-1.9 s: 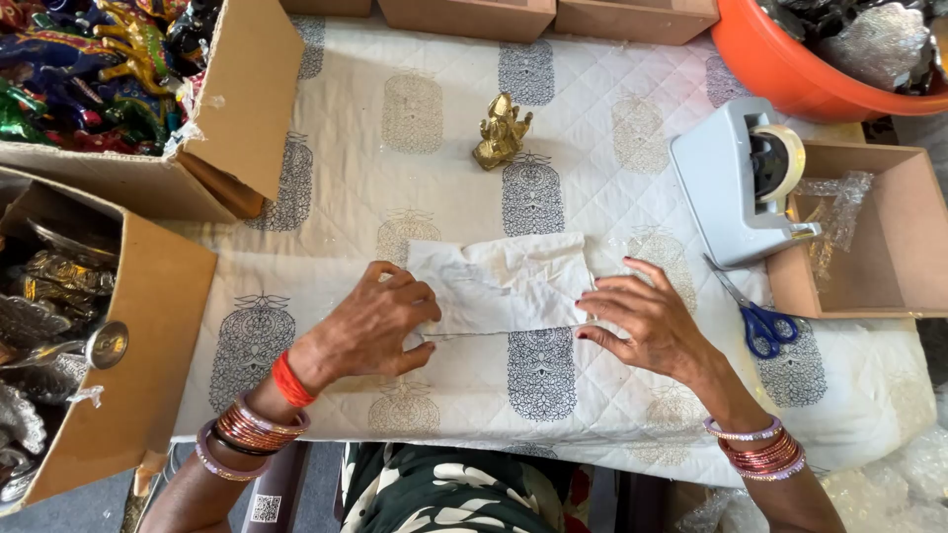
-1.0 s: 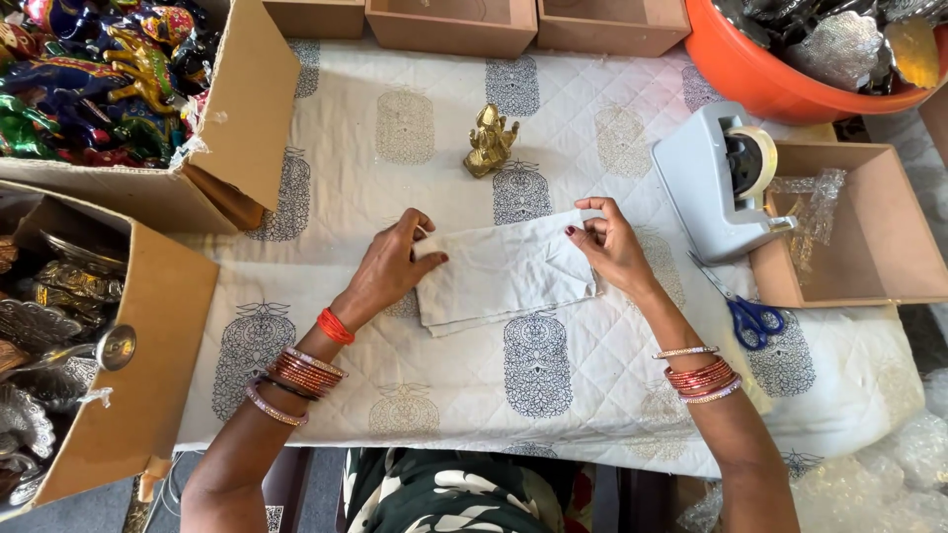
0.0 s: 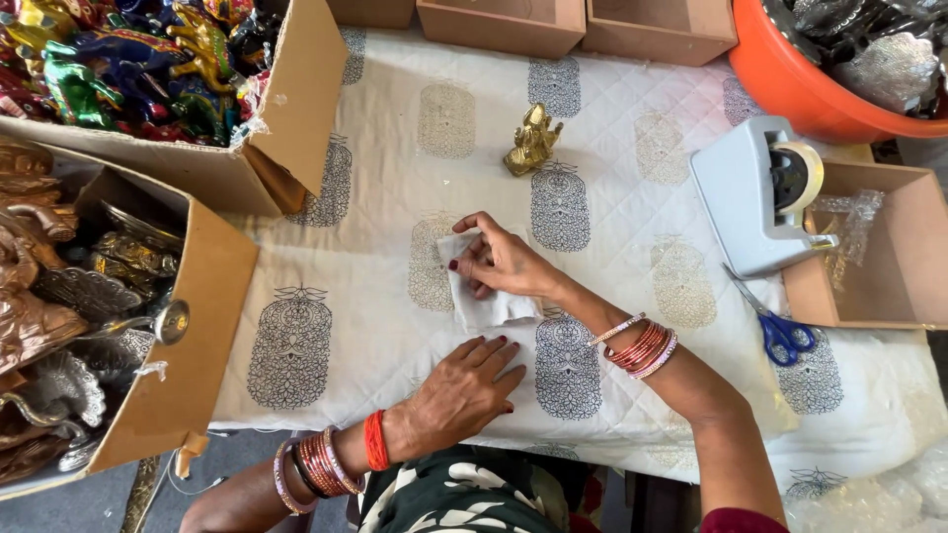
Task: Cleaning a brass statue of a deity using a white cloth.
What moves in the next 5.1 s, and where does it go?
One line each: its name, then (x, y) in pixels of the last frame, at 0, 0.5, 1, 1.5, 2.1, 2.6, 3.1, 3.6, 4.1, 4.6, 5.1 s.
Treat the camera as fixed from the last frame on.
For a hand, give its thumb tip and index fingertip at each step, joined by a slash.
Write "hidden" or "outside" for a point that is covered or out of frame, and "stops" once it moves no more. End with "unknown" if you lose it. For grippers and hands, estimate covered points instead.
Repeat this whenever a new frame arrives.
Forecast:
white cloth: (486, 289) (489, 282) (482, 282) (471, 276) (535, 219) (534, 256) stops
blue-handled scissors: (773, 324) (773, 324) (773, 324) (773, 324) (773, 324) (773, 324) (773, 324) (787, 327) (638, 295) (663, 310) (663, 310)
brown tray with plastic strips: (868, 244) (868, 244) (868, 244) (868, 244) (868, 244) (895, 261) (892, 240) stops
left hand: (508, 412)/(519, 367) (487, 285)/(485, 227) (492, 222)/(488, 200) (540, 147)/(516, 115) (541, 149)/(537, 145) (537, 158)/(518, 162) (533, 160)/(522, 155) (534, 162)/(518, 158) (536, 163)/(526, 158) (537, 162)/(530, 158) (542, 163)/(535, 156)
right hand: (456, 266)/(457, 234) (476, 328)/(471, 265) (489, 342)/(487, 271) (474, 295)/(453, 253) (550, 252)/(547, 237) (821, 346)/(856, 321) (823, 323)/(842, 310) (797, 338)/(821, 318) (630, 315)/(638, 293) (713, 379)/(745, 337) (800, 392)/(784, 370)

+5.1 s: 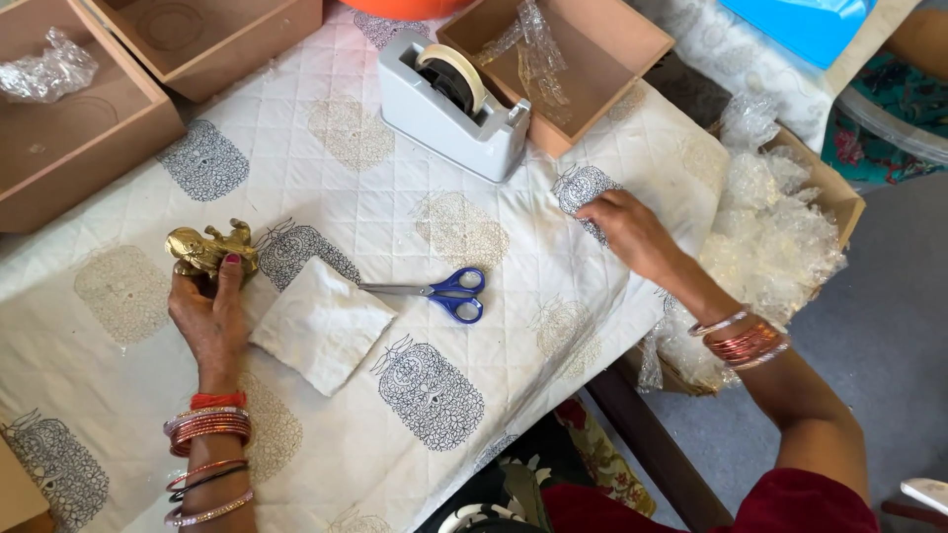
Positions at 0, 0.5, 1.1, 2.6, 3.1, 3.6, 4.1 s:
white cloth: (321, 324) (321, 324) (321, 324) (321, 324) (321, 324) (321, 324) (292, 331)
brass deity statue: (212, 252) (210, 254) (208, 251) (209, 249) (210, 245) (185, 281) (200, 281)
grey tape dispenser: (450, 107) (450, 107) (450, 107) (512, 153) (566, 192) (497, 268) (497, 268)
left hand: (233, 258)/(223, 254) (231, 261)/(217, 257) (225, 260)/(212, 262) (229, 258)/(214, 257) (228, 257)/(212, 255) (161, 281)/(172, 268) (152, 301)/(191, 268)
right hand: (604, 221)/(582, 214) (707, 340)/(692, 335) (522, 264)/(523, 226) (536, 208)/(610, 141) (586, 260)/(673, 209) (371, 358)/(332, 316) (308, 352)/(249, 350)

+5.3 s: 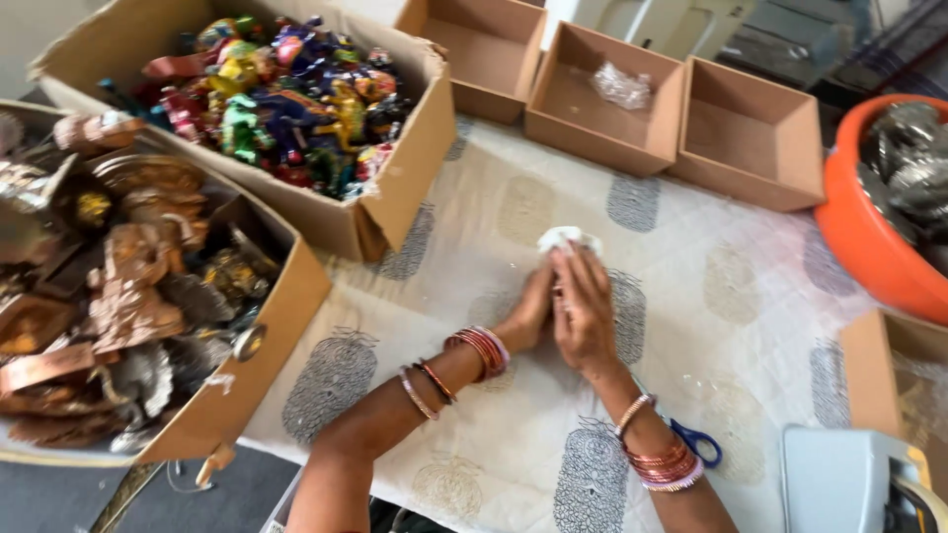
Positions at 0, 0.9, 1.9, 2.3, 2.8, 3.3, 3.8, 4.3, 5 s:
white cloth: (569, 244) (580, 264) (543, 276) (618, 264) (579, 268) (601, 293) (568, 280) (545, 277) (586, 278)
brass deity statue: hidden (526, 235) (543, 240) (559, 261) (560, 299) (576, 297) (581, 254) (548, 239) (559, 258)
left hand: (541, 255)/(573, 260) (497, 207)/(538, 216) (531, 223)/(553, 225) (547, 238)/(557, 239) (568, 274)/(568, 259) (578, 274)/(580, 256) (565, 249)/(582, 248) (537, 237)/(547, 217) (552, 243)/(562, 226)
right hand: (562, 289)/(558, 255) (588, 285)/(580, 261) (573, 296)/(560, 278) (652, 274)/(646, 258) (586, 276)/(590, 275) (600, 275)/(583, 264) (580, 291)/(604, 245) (549, 297)/(558, 261) (592, 287)/(583, 260)

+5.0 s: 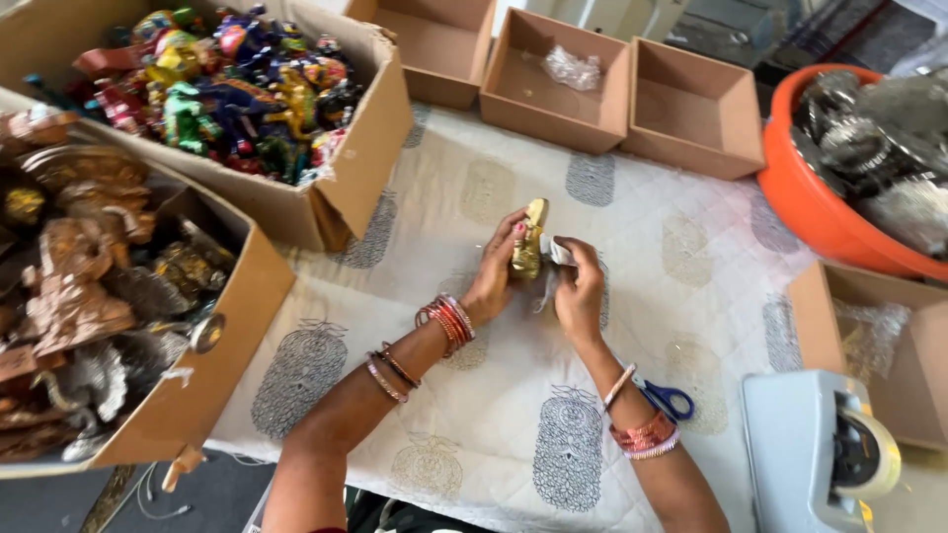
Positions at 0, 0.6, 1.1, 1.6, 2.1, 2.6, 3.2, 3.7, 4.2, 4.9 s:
white cloth: (557, 261) (550, 262) (555, 256) (566, 248) (561, 245) (544, 251) (543, 256) (525, 258) (541, 255) (563, 245)
left hand: (522, 227)/(531, 210) (507, 225)/(519, 206) (497, 223)/(531, 226) (518, 226)/(548, 239) (508, 223)/(551, 254) (501, 226)/(528, 233) (506, 225)/(543, 251) (498, 218)/(530, 239) (505, 226)/(535, 239) (502, 228)/(534, 241)
right hand: (563, 268)/(553, 241) (563, 268)/(552, 242) (573, 268)/(560, 242) (577, 262)/(567, 235) (572, 259)/(554, 236) (544, 275)/(523, 256) (535, 279)/(522, 259) (540, 285)/(525, 264) (556, 276)/(545, 256) (564, 267)/(563, 240)

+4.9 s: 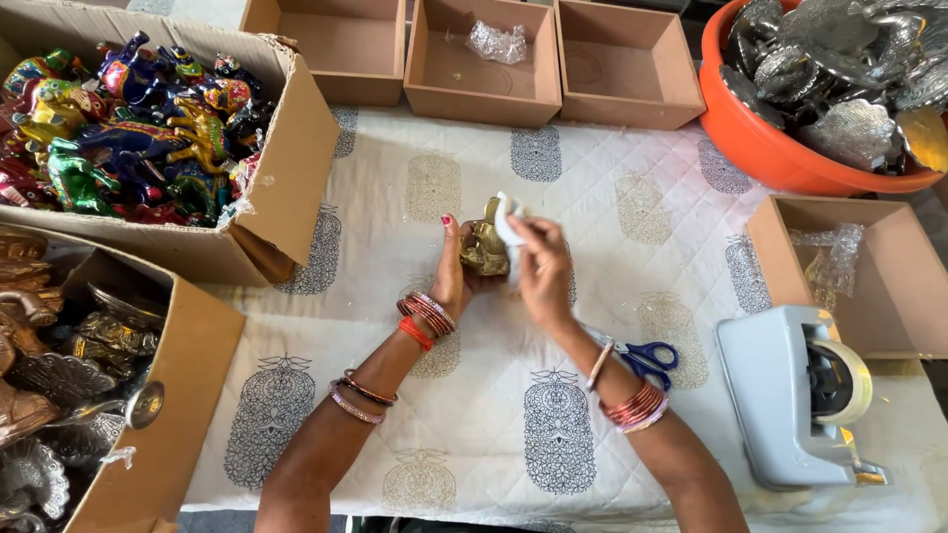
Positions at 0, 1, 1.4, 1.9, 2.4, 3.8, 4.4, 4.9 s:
white cloth: (510, 225) (496, 236) (505, 238) (505, 238) (513, 240) (517, 249) (498, 242) (474, 254)
brass deity statue: (486, 240) (470, 231) (471, 227) (472, 229) (476, 229) (484, 222) (485, 267) (482, 228)
left hand: (445, 219)/(484, 226) (426, 214)/(467, 216) (425, 213)/(473, 210) (427, 214)/(474, 211) (466, 219)/(475, 213) (466, 216)/(483, 211) (483, 233)/(503, 239) (460, 220)/(481, 233)
right hand: (515, 247)/(509, 220) (510, 259)/(497, 235) (525, 250)/(508, 229) (522, 253)/(510, 232) (531, 249)/(513, 230) (528, 250)/(515, 223) (513, 250)/(502, 237) (484, 282)/(465, 270)

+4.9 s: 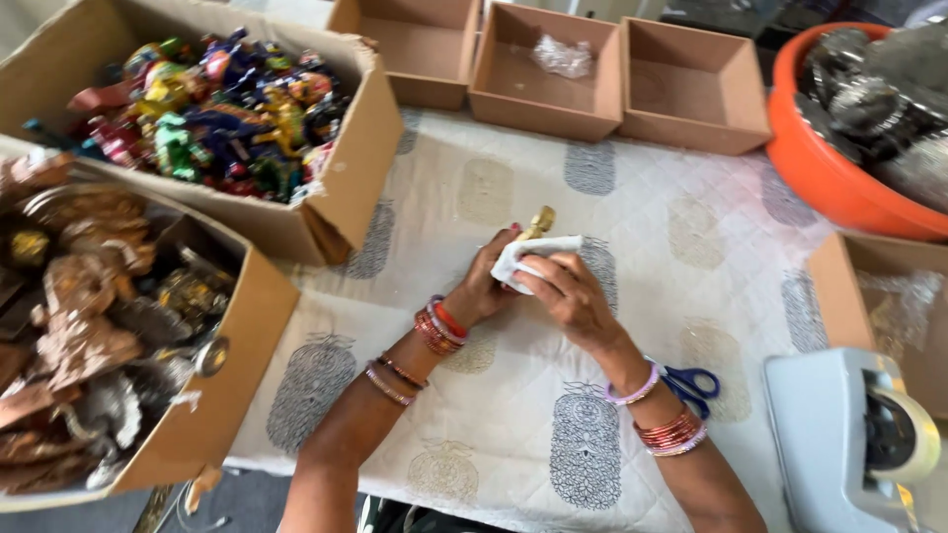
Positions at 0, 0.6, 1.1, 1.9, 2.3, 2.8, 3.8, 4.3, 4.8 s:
white cloth: (526, 258) (540, 251) (547, 255) (573, 228) (560, 235) (544, 254) (546, 248) (554, 239) (570, 263)
brass deity statue: (533, 234) (524, 256) (528, 253) (546, 258) (544, 278) (525, 235) stops
left hand: (513, 224)/(532, 239) (521, 233)/(538, 242) (524, 230)/(538, 249) (539, 252)/(555, 247) (554, 262)/(555, 237) (510, 219)/(538, 227) (515, 222)/(545, 245) (512, 223)/(541, 243) (505, 218)/(549, 232)
right hand: (532, 286)/(515, 272) (539, 269)/(535, 254) (549, 275)/(534, 258) (592, 254)/(581, 218) (572, 260)/(568, 222) (554, 264)/(548, 245) (573, 263)/(558, 239) (584, 257)/(580, 219) (592, 261)/(571, 254)

